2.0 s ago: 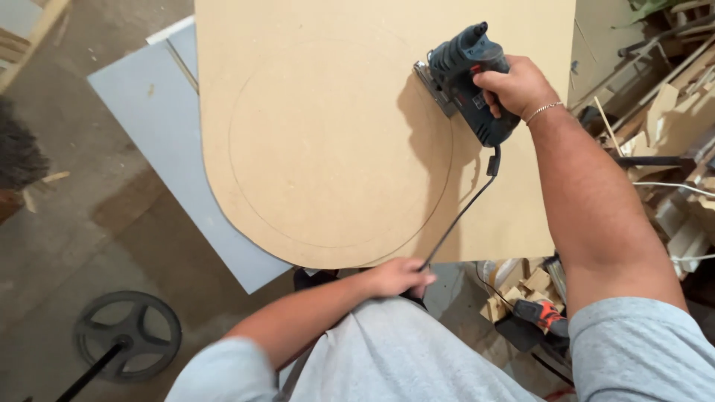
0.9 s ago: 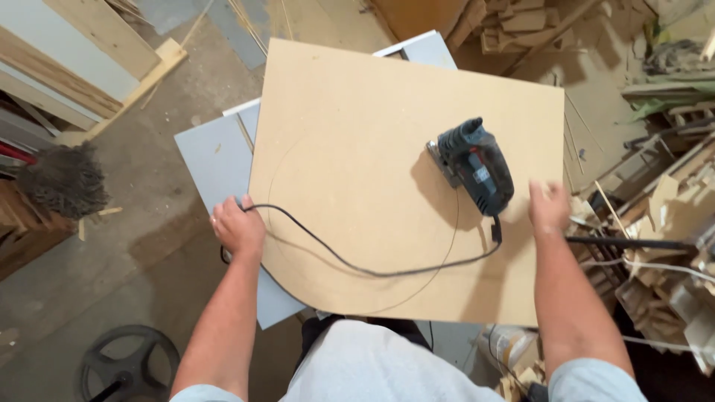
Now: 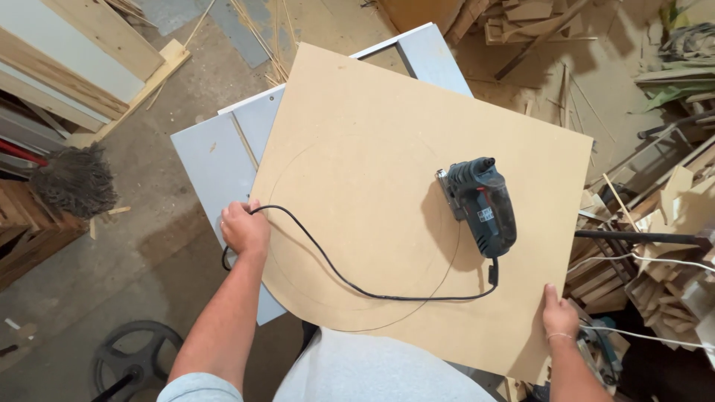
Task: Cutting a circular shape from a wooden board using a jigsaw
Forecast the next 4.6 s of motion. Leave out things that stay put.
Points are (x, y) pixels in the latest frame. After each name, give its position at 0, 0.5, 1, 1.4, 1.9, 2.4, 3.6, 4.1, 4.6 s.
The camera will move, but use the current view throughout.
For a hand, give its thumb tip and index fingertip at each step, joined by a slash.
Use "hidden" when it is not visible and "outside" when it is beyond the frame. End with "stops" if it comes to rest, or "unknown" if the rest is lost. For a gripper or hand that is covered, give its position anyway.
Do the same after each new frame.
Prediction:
dark blue jigsaw: (480, 205) (425, 217) (388, 210) (369, 201) (369, 195) (368, 194) (364, 189) (361, 187) (363, 182)
black power cord: (357, 289) (361, 288) (361, 276) (366, 266) (370, 264) (371, 257) stops
left hand: (252, 202)/(249, 212) (273, 202)/(252, 197) (283, 184)/(259, 180) (290, 184)/(256, 173) (300, 185)/(258, 172) stops
right hand: (551, 284)/(547, 312) (501, 196)/(504, 188) (490, 198)/(497, 211) (489, 205)/(494, 220) (492, 203)/(496, 215) (493, 200)/(496, 211) (490, 191)/(494, 202) (488, 188)/(492, 198) (489, 185)/(493, 198)

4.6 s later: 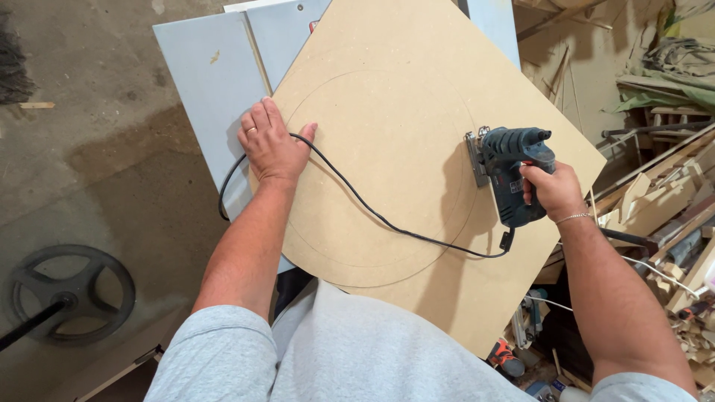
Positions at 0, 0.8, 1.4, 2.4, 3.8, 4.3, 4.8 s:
dark blue jigsaw: (512, 173) (511, 169) (511, 165) (512, 159) (511, 147) (511, 144) (511, 139)
black power cord: (383, 220) (383, 221) (382, 220) (384, 218) (387, 208) (387, 204) (388, 202)
right hand: (521, 168)/(523, 182) (520, 162)/(522, 174) (521, 160)/(524, 174) (521, 153)/(524, 168) (524, 146)/(528, 156) (524, 143)/(530, 152) (523, 139)/(528, 150)

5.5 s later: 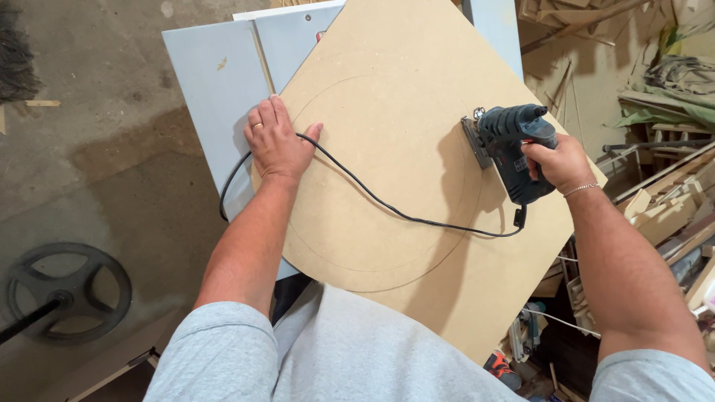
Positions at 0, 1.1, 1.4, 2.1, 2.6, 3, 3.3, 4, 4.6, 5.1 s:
dark blue jigsaw: (514, 150) (515, 141) (514, 138) (514, 133) (513, 130) (514, 127) (514, 125) (513, 120) (511, 115) (511, 110)
black power cord: (391, 208) (393, 199) (393, 197) (394, 193) (394, 191) (394, 190) (394, 188) stops
left hand: (319, 127)/(273, 98) (321, 119)/(275, 88) (321, 118)/(276, 88) (321, 116)/(276, 84) (322, 114)/(278, 83) (323, 112)/(278, 80) (324, 110)/(279, 79) stops
right hand: (527, 150)/(532, 161) (527, 140)/(536, 152) (527, 137)/(534, 148) (526, 131)/(534, 147) (525, 129)/(536, 143) (525, 126)/(534, 138) (524, 123)/(531, 133) (524, 118)/(529, 131) (523, 114)/(531, 129) (522, 110)/(533, 126)

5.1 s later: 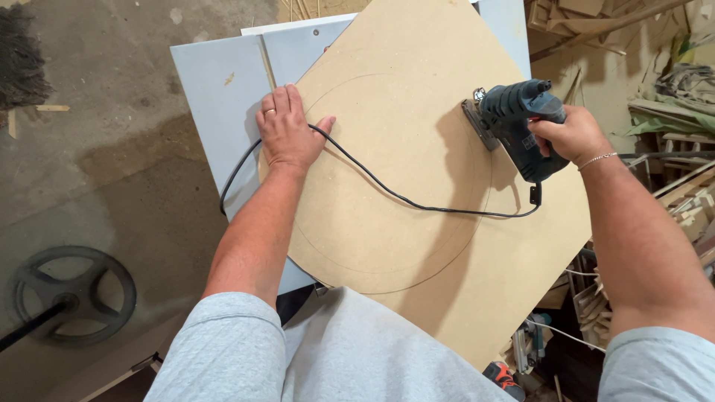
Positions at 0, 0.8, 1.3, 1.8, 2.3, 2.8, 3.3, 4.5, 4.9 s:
dark blue jigsaw: (521, 126) (544, 150) (565, 188) (559, 202) (570, 241) (587, 336) outside stops
wooden board with drawn circle: (431, 182) (431, 189) (420, 195) (423, 203) (421, 204) (425, 213) (406, 215) (378, 246) (379, 255)
black power cord: (402, 198) (448, 257) (468, 287) (460, 294) (439, 291) (468, 318) (418, 303) (302, 264) (308, 281)
left hand: (332, 119)/(287, 87) (346, 279)/(328, 280) (375, 315)/(371, 327) (366, 306)/(365, 310) (336, 295)/(338, 306) (388, 343)/(372, 356) (322, 324)/(321, 329) (212, 338)/(213, 343) (217, 234)/(194, 242)
right hand: (532, 127)/(544, 143) (526, 128)/(536, 141) (529, 131)/(531, 132) (524, 129)/(536, 120) (522, 162)/(563, 132) (518, 202)/(548, 177) (525, 261)/(543, 240) (426, 334)/(417, 339) (461, 308)/(461, 313)

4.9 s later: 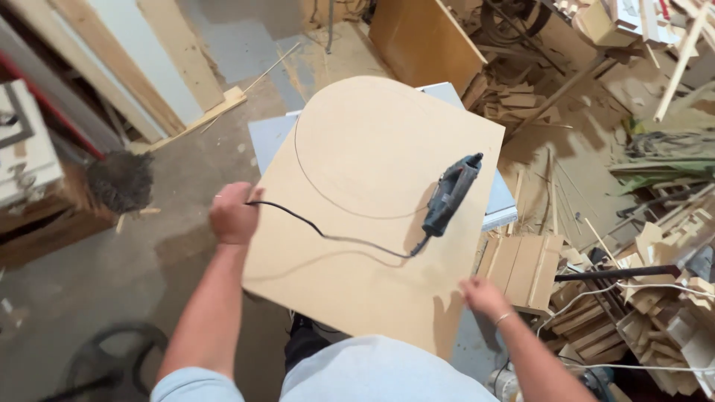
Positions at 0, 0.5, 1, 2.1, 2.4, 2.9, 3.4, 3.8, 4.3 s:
dark blue jigsaw: (452, 195) (409, 139) (398, 134) (398, 135) (399, 135) (397, 132) (398, 129) (402, 130) (398, 123)
wooden board with drawn circle: (374, 212) (359, 196) (356, 184) (365, 187) (367, 188) (372, 192) (377, 196) stops
black power cord: (324, 236) (358, 226) (356, 193) (352, 186) (352, 187) stops
left hand: (264, 190)/(250, 193) (336, 173)/(321, 157) (330, 151)/(317, 137) (334, 157)/(317, 133) (334, 159)/(317, 133) (332, 170)/(327, 138) stops
right hand: (459, 282)/(464, 295) (456, 172)/(463, 184) (454, 184)/(453, 192) (461, 185)/(460, 193) (461, 184)/(460, 192) (460, 182)/(459, 190) (461, 178)/(460, 186) (464, 179)/(463, 186) (462, 173)/(461, 180)

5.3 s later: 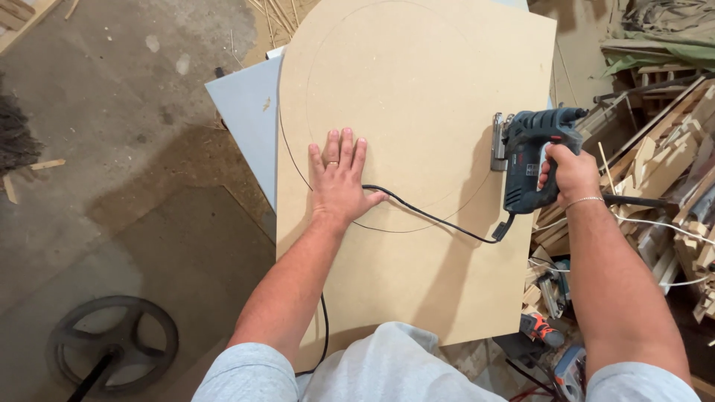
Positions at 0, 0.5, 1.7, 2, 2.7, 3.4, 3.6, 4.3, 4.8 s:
dark blue jigsaw: (534, 156) (536, 151) (539, 137) (540, 132) (540, 124) (539, 112) (539, 111) (540, 102) (539, 96)
black power cord: (427, 216) (434, 219) (438, 213) (440, 210) (443, 208) stops
right hand: (548, 148)/(548, 160) (548, 142)/(548, 152) (552, 128)/(552, 137) (553, 123)/(555, 132) (554, 113)/(559, 120) (554, 103)/(559, 109) (555, 101)/(559, 105) (555, 92)/(558, 97) (555, 88)/(556, 92)

